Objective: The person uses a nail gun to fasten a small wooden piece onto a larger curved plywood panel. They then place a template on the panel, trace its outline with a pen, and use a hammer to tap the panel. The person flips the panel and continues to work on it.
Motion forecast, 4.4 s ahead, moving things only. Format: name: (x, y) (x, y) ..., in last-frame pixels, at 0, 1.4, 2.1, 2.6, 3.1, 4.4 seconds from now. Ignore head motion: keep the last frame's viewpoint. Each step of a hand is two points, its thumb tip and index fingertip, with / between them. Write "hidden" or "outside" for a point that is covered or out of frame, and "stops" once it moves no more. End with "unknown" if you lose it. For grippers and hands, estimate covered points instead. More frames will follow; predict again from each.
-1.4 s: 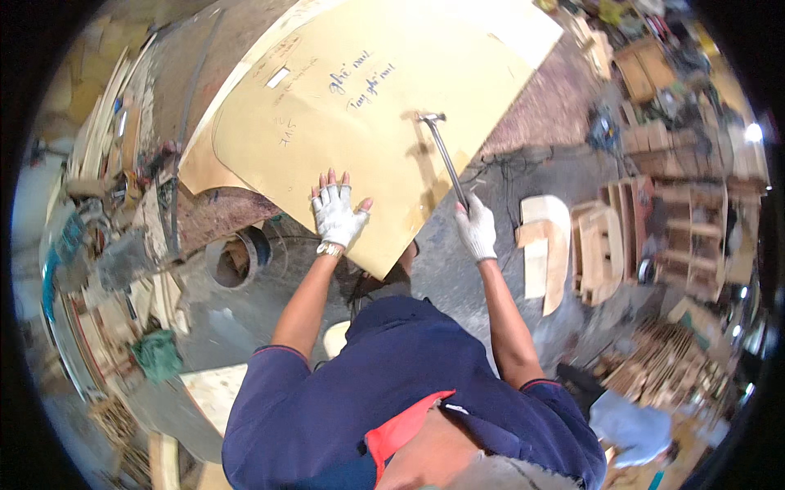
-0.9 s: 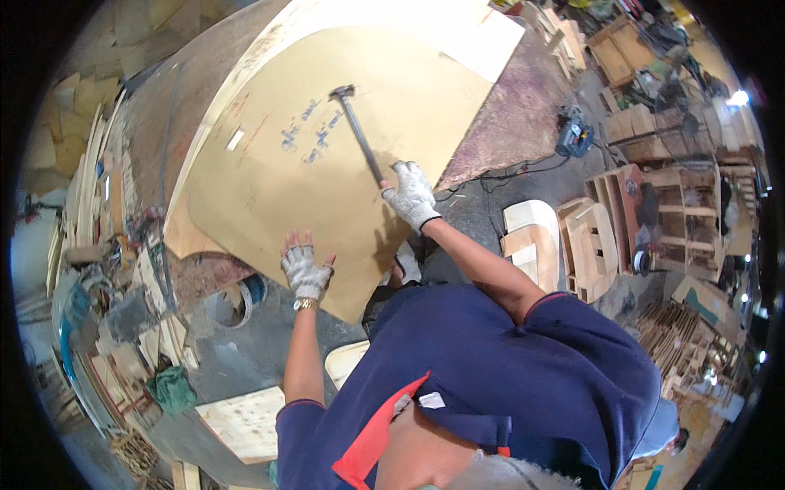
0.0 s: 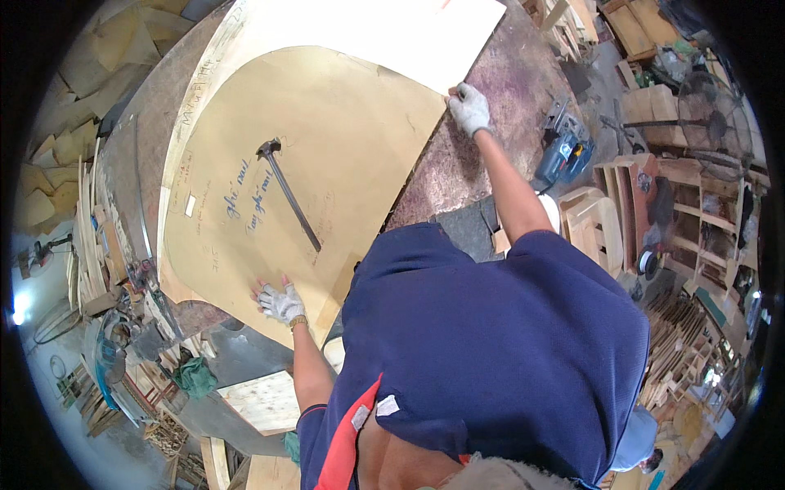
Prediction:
tan curved template with handwriting: (300, 171) (294, 179) (298, 193) (298, 193) (274, 203) (277, 203)
left hand: (283, 275)/(255, 278) (285, 280)/(257, 284) (347, 312)/(327, 304) (348, 313)/(326, 304) (332, 304)/(313, 302) (226, 237)/(213, 242)
right hand: (447, 97)/(452, 92) (453, 101)/(456, 101) (461, 81)/(463, 83) (461, 82)/(464, 83) (442, 53)/(453, 61) (88, 136)/(87, 130)

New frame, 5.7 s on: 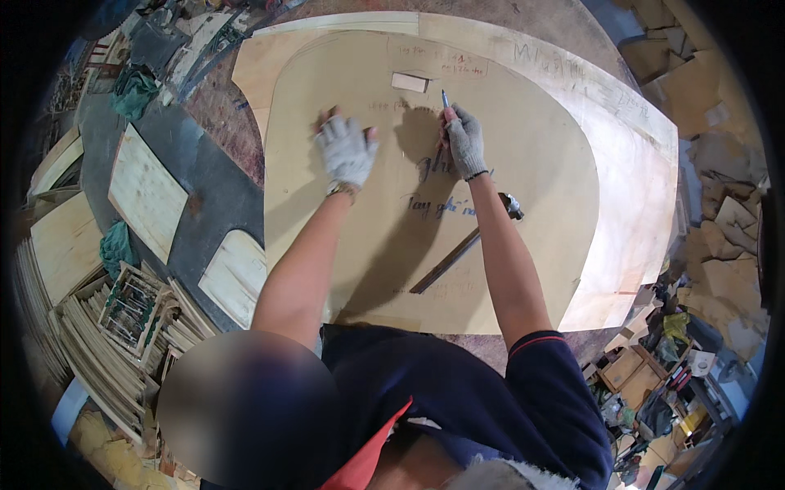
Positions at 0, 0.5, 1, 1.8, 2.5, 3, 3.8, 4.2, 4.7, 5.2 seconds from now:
blue marker pen: (445, 103) (434, 56) (421, 70) (418, 67) (451, 76) (451, 81) (417, 71) (412, 76) (437, 80) (474, 86)
left hand: (373, 131)/(354, 123) (408, 133)/(397, 111) (418, 142)/(401, 115) (417, 141)/(400, 116) (417, 139)/(399, 115) (419, 140)/(400, 116) (422, 140)/(401, 114) stops
right hand: (446, 108)/(440, 123) (436, 46)/(422, 54) (417, 60)/(408, 55) (402, 71)/(404, 69) (432, 76)/(436, 76) (433, 83)/(438, 83) (399, 73)/(405, 71) (394, 80)/(402, 79) (418, 86)/(424, 85) (453, 79)/(452, 83)

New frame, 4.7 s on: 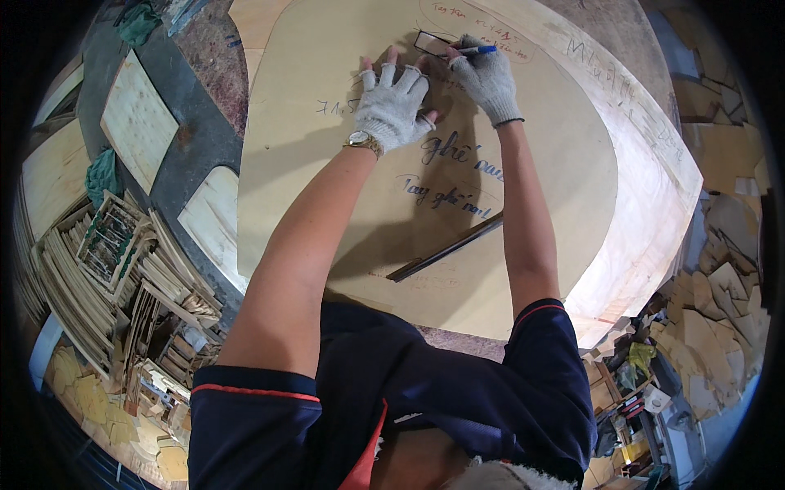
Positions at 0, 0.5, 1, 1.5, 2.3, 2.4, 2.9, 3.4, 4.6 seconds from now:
blue marker pen: (471, 51) (512, 69) (526, 68) (545, 65) (279, 68) (278, 67) (279, 62) (301, 17) outside
left hand: (432, 113)/(418, 79) (439, 113)/(425, 77) (346, 99)/(325, 80) (342, 112)/(325, 88) (340, 114)/(327, 93) (339, 113)/(326, 93) (338, 114)/(322, 91) (337, 115)/(320, 95) (372, 46)/(354, 25)
right hand: (447, 52)/(454, 52) (491, 55)/(488, 59) (509, 55)/(509, 60) (518, 41)/(521, 43) (270, 85)/(282, 78) (271, 86)/(282, 79) (274, 76)/(279, 69) (290, 29)/(302, 25) outside

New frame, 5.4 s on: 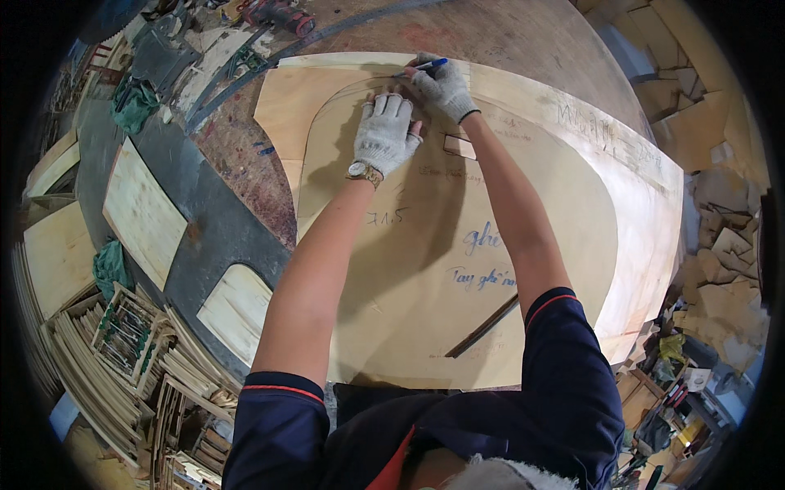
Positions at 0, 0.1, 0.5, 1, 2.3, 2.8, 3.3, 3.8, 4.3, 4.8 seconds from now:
blue marker pen: (422, 67) (433, 69) (437, 70) (458, 78) (502, 99) (527, 111) (557, 130) (572, 142) (591, 165) (600, 182)
left hand: (417, 125)/(406, 101) (416, 124)/(404, 101) (445, 132)/(439, 118) (458, 132)/(442, 111) (490, 143)/(476, 126) (509, 152)/(500, 144) (525, 162)/(503, 134) (526, 161)/(511, 139) (554, 191)/(544, 165) (564, 197)/(564, 178)
right hand: (408, 73)/(410, 72) (416, 72)/(417, 73) (420, 76)/(422, 76) (443, 81)/(443, 78) (492, 104)/(490, 95) (518, 115)/(515, 107) (547, 129)/(544, 126) (565, 142)/(562, 139) (584, 163)/(581, 159) (596, 179)/(593, 175)

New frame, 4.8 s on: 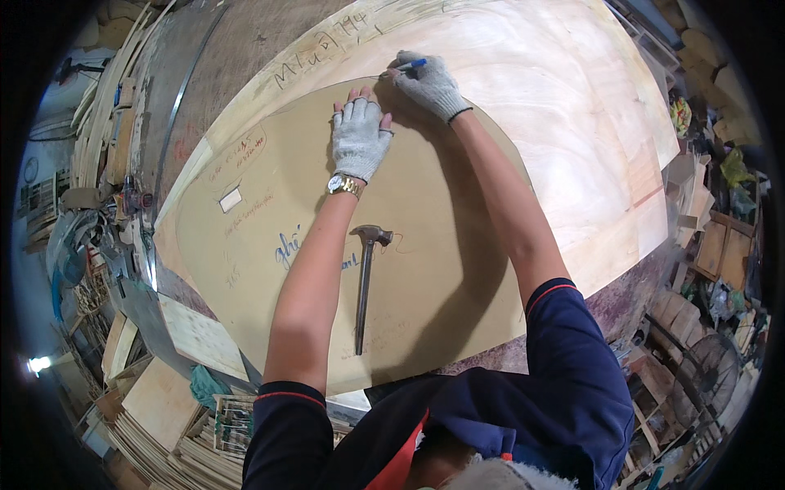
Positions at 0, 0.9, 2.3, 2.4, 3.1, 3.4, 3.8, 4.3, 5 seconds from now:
blue marker pen: (405, 67) (464, 88) (502, 120) (503, 123) (518, 134) (533, 159) (539, 177) (548, 201) (548, 213)
left hand: (391, 119)/(374, 103) (436, 109)/(418, 102) (449, 103)/(414, 98) (449, 103)/(414, 98) (513, 217)/(501, 184) (514, 218)/(502, 180) (512, 218)/(503, 178) (515, 212)/(500, 182) (509, 199)/(493, 170)
right hand: (390, 74)/(394, 70) (448, 87)/(452, 83) (486, 117)/(489, 114) (489, 120)/(492, 117) (503, 130)/(506, 126) (521, 152)/(523, 148) (529, 170)/(531, 165) (538, 193)/(539, 188) (537, 209)/(540, 207)

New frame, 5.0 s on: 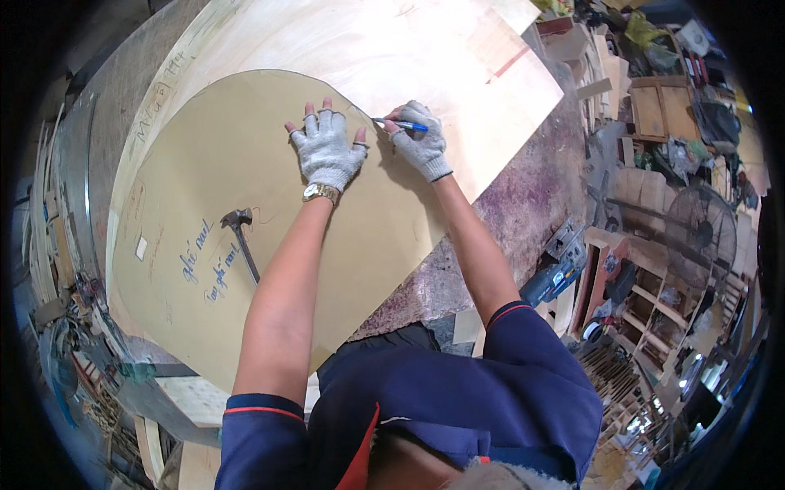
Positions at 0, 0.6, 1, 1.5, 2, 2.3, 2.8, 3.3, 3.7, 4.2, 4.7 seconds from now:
blue marker pen: (401, 124) (397, 112) (395, 113) (394, 115) (412, 134) (430, 151) (446, 167) (435, 154) (448, 168) (477, 201) (507, 217)
left hand: (360, 131)/(334, 115) (386, 150)/(361, 137) (389, 151)/(361, 144) (388, 157)/(362, 146) (386, 152)/(358, 141) (387, 148)/(360, 145) (386, 146)/(359, 142) (427, 190)/(397, 172) (444, 193)/(410, 175) (444, 195)/(410, 176) (450, 197)/(413, 179)
right hand: (387, 126)/(390, 123) (382, 115)/(383, 114) (381, 117)/(380, 114) (383, 121)/(381, 116) (401, 140)/(400, 136) (417, 155)/(415, 148) (434, 170)/(433, 164) (425, 160)/(423, 152) (440, 175)/(434, 167) (471, 206)/(465, 198) (492, 224)/(494, 218)

